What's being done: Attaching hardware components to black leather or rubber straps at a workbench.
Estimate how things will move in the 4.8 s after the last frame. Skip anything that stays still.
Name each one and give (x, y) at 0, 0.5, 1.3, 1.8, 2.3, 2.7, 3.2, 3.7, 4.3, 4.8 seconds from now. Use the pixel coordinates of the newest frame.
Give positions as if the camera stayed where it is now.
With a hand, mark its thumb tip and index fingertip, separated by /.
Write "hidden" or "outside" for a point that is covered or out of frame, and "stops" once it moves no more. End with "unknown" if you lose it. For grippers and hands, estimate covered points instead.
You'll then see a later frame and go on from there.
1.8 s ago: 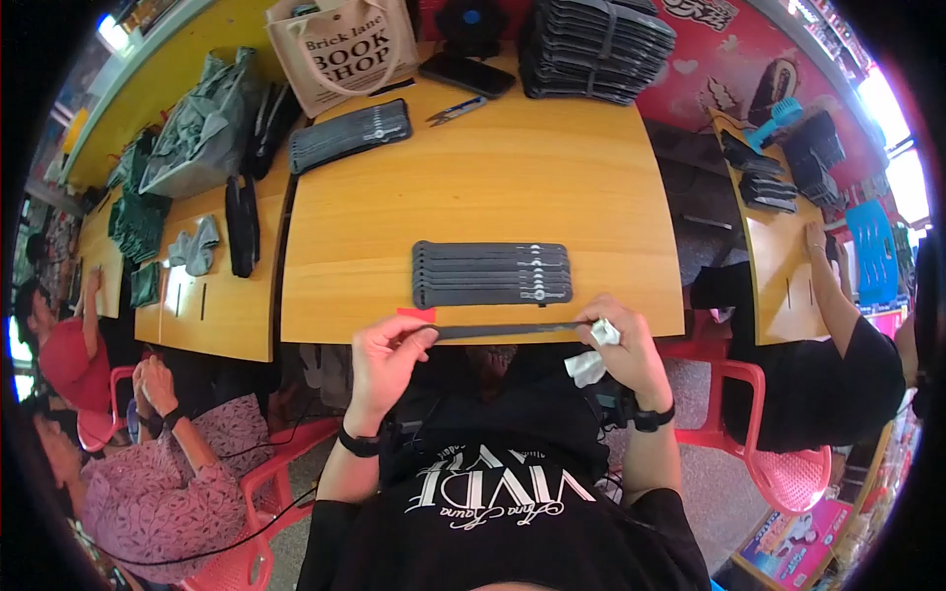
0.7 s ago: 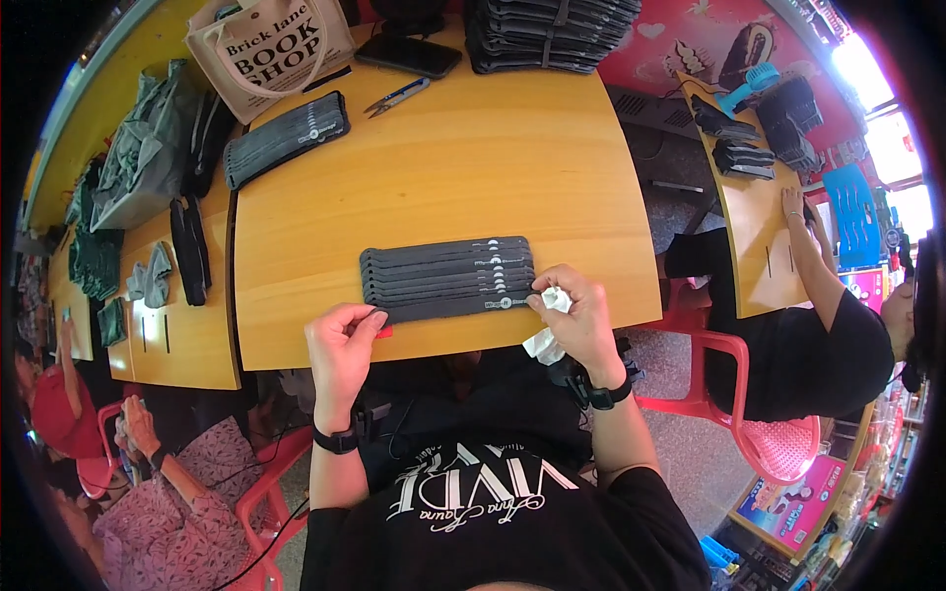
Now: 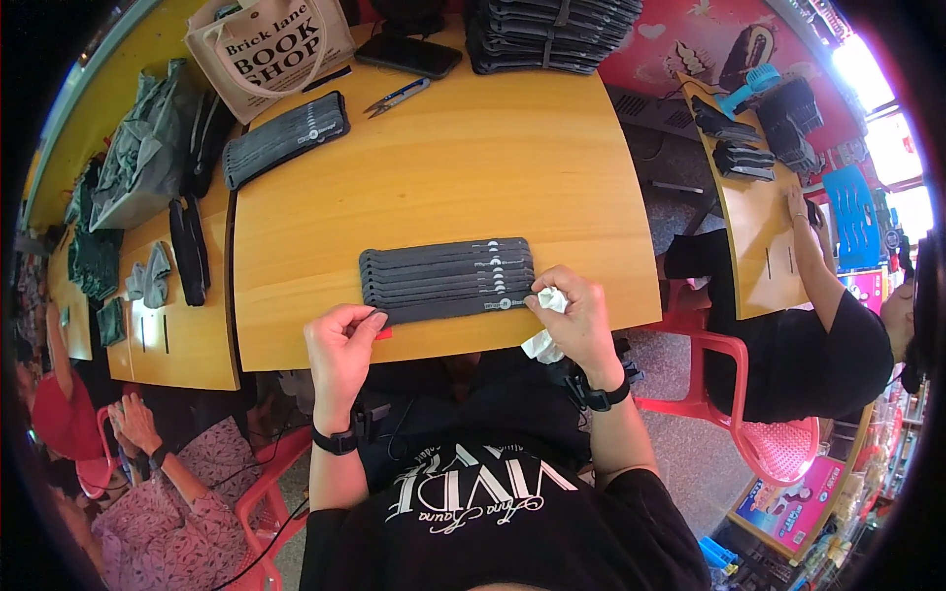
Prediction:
crumpled white tissue: (545, 331) (545, 330) (544, 328) (550, 327) (553, 326) (554, 327) (549, 325) (539, 337) (552, 302) (548, 294)
left hand: (379, 317)/(377, 318) (380, 318)/(378, 317) (382, 316)/(382, 317) (387, 317)/(385, 316) (388, 314)/(371, 302) (388, 314)/(371, 302) (382, 311)/(363, 302) (468, 345)/(436, 274) (517, 326)/(502, 250) (447, 292)/(403, 232)
right hand: (531, 298)/(539, 290) (531, 300)/(538, 291) (532, 300)/(538, 291) (538, 299)/(544, 290) (538, 299)/(546, 290) (538, 298)/(547, 292) (533, 297)/(539, 283) (520, 296)/(512, 285) (550, 259)/(544, 246) (551, 245)/(546, 240)

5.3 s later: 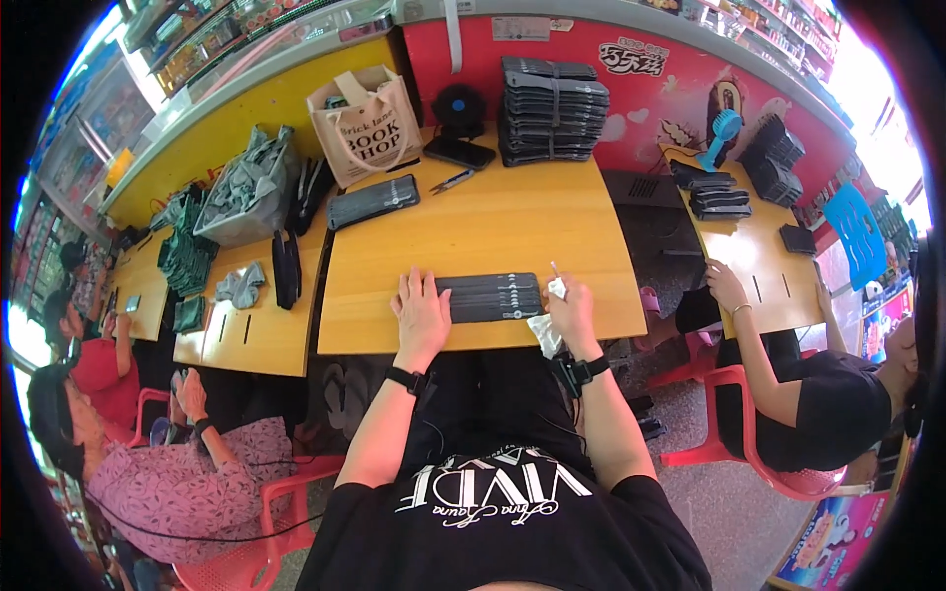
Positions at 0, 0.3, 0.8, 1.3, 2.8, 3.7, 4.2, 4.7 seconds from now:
row of overlapping black straps: (476, 297) (481, 299) (482, 299) (483, 299) (478, 293) (474, 270) (433, 290) (380, 237)
crumpled white tissue: (547, 328) (536, 334) (531, 331) (533, 335) (545, 343) (549, 330) (548, 315) (477, 270)
left hand: (447, 292)/(428, 274) (439, 296)/(421, 283) (431, 288)/(415, 294) (426, 280)/(417, 289) (438, 320)/(427, 278) (419, 305)/(432, 292) (398, 307)/(394, 263) (346, 273)/(344, 242)
right hand: (548, 291)/(548, 282) (543, 298)/(543, 286) (536, 299)/(536, 283) (538, 300)/(537, 287) (549, 294)/(545, 299) (548, 295)/(548, 283) (532, 267)/(521, 243) (457, 239)/(447, 220)

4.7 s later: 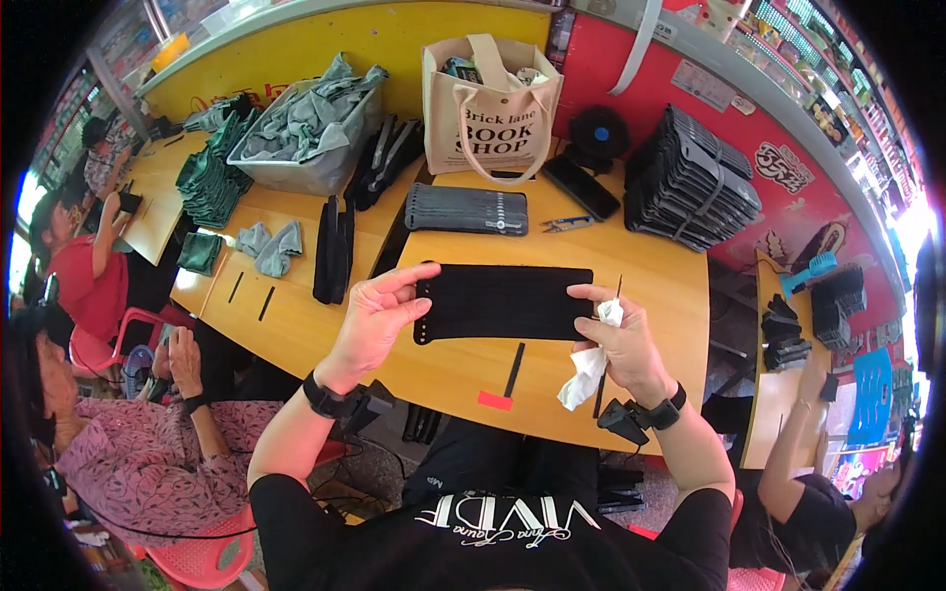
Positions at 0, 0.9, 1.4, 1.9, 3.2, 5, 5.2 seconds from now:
row of overlapping black straps: (503, 301) (463, 206) (465, 206) (464, 208) (460, 208) (460, 213) (477, 209)
crumpled white tissue: (587, 368) (532, 258) (530, 265) (529, 265) (490, 257) (514, 265) (541, 274)
left hand: (429, 310)/(438, 269) (417, 214)/(425, 188) (419, 209)/(429, 186) (416, 212)/(426, 189) (440, 233)/(451, 193) stops
right hand: (578, 322)/(572, 290) (518, 220)/(513, 203) (526, 229)/(513, 206) (527, 230)/(510, 205) (488, 230)/(481, 204) (504, 239)/(476, 203) (546, 270)/(515, 231)

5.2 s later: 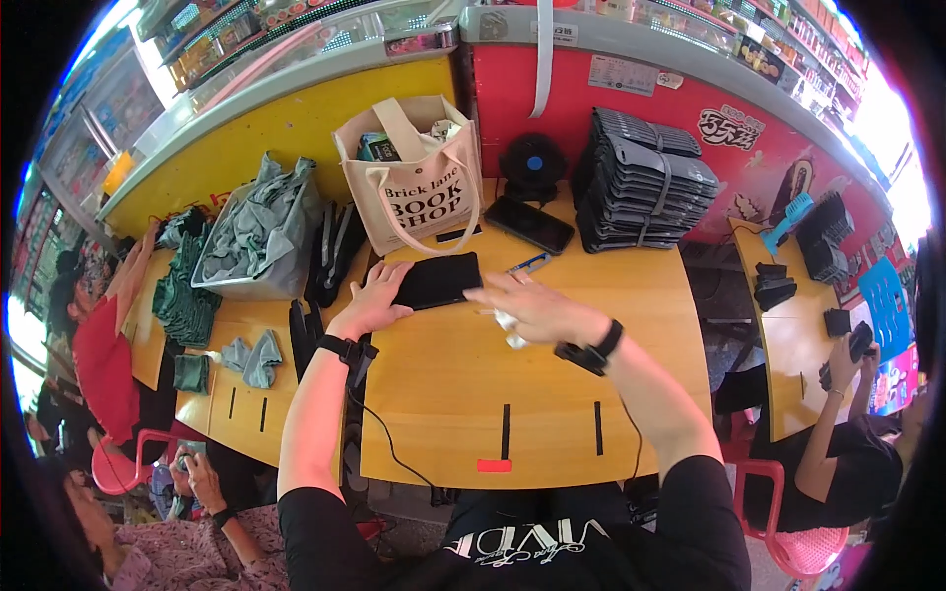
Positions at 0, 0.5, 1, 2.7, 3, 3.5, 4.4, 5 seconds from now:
crumpled white tissue: (510, 328) (623, 435) (650, 447) (501, 322) stops
left hand: (408, 317)/(410, 265) (416, 324)/(421, 268) (414, 269)/(410, 252) (434, 308)/(431, 259) (399, 309)/(399, 260) (374, 285)/(365, 295) (372, 297)/(356, 279) (411, 292)/(414, 265)
right hand: (514, 322)/(472, 292) (611, 429)/(589, 411) (637, 425)/(624, 416) (486, 289)/(457, 260) stops

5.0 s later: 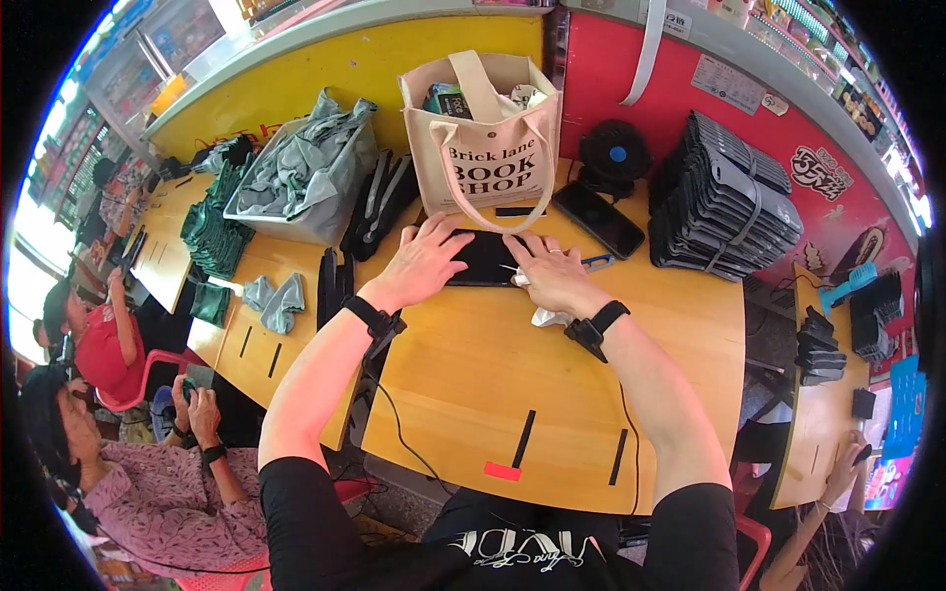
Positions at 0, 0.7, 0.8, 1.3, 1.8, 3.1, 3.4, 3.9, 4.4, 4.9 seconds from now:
crumpled white tissue: (545, 316) (551, 316) (553, 317) (544, 314) (601, 392) (542, 312) (543, 312) (542, 314) (565, 323) (653, 471)
left hand: (456, 263)/(466, 235) (459, 278)/(459, 233) (460, 279)/(460, 234) (460, 277)/(459, 233) (461, 270)/(458, 224) (481, 312)/(485, 256) (447, 272)/(456, 230) (450, 287)/(457, 235) (455, 285)/(457, 233) (338, 275)/(326, 275)
right hand: (537, 280)/(514, 240) (532, 277)/(512, 236) (530, 279)/(511, 238) (522, 275)/(504, 235) (597, 377)/(578, 334) (529, 273)/(511, 238) (529, 270)/(510, 234) (533, 275)/(508, 238) (547, 281)/(532, 237) (659, 444)/(653, 410)

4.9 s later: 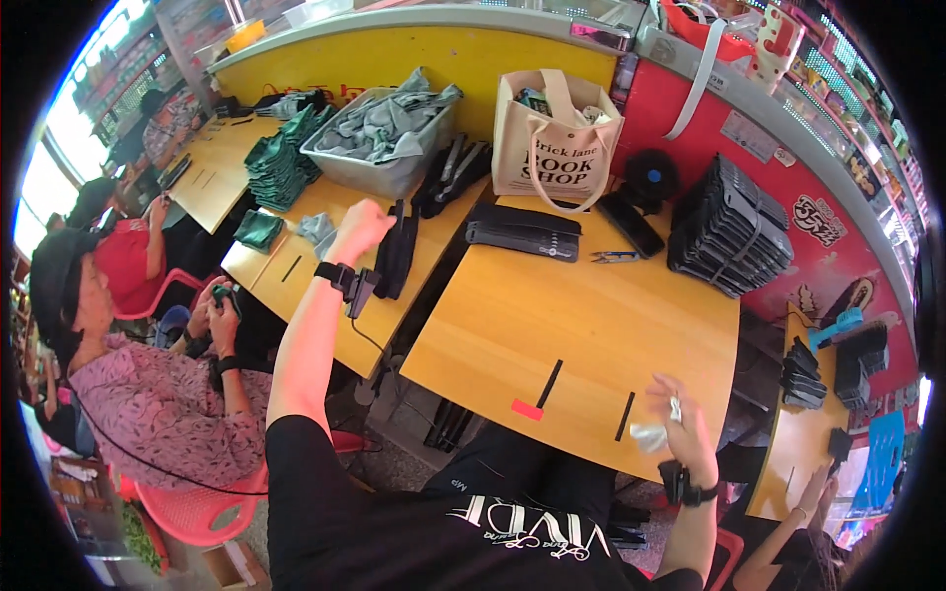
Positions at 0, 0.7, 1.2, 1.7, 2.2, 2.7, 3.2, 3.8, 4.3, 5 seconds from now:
crumpled white tissue: (652, 433) (614, 470) (612, 468) (605, 460) (569, 440) (562, 464) (565, 469) (566, 479) (628, 457) (622, 457)
thick bundle of black straps: (395, 251) (384, 250) (388, 252) (415, 275) (538, 393) (526, 410) (532, 404) (466, 396) (400, 365) (459, 369)
thin bundle of black straps: hidden hidden hidden hidden (577, 383) (570, 432) (578, 434) (557, 435) (607, 416) (597, 413)
left hand: (401, 225)/(387, 225) (384, 249)/(363, 251) (382, 242)/(371, 252) (396, 273)/(400, 277) (515, 411)/(525, 387) (552, 444)/(554, 397) (557, 432)/(556, 377) (514, 395)/(494, 366) (443, 354)/(434, 312) (503, 363)/(488, 324)
right hand: (659, 409)/(656, 379) (624, 444)/(621, 420) (618, 443)/(619, 420) (610, 408)/(600, 391) (579, 376)/(579, 366) (544, 430)/(575, 410) (564, 424)/(596, 410) (594, 429)/(615, 425) (658, 397)/(667, 391) (680, 399)/(687, 396)

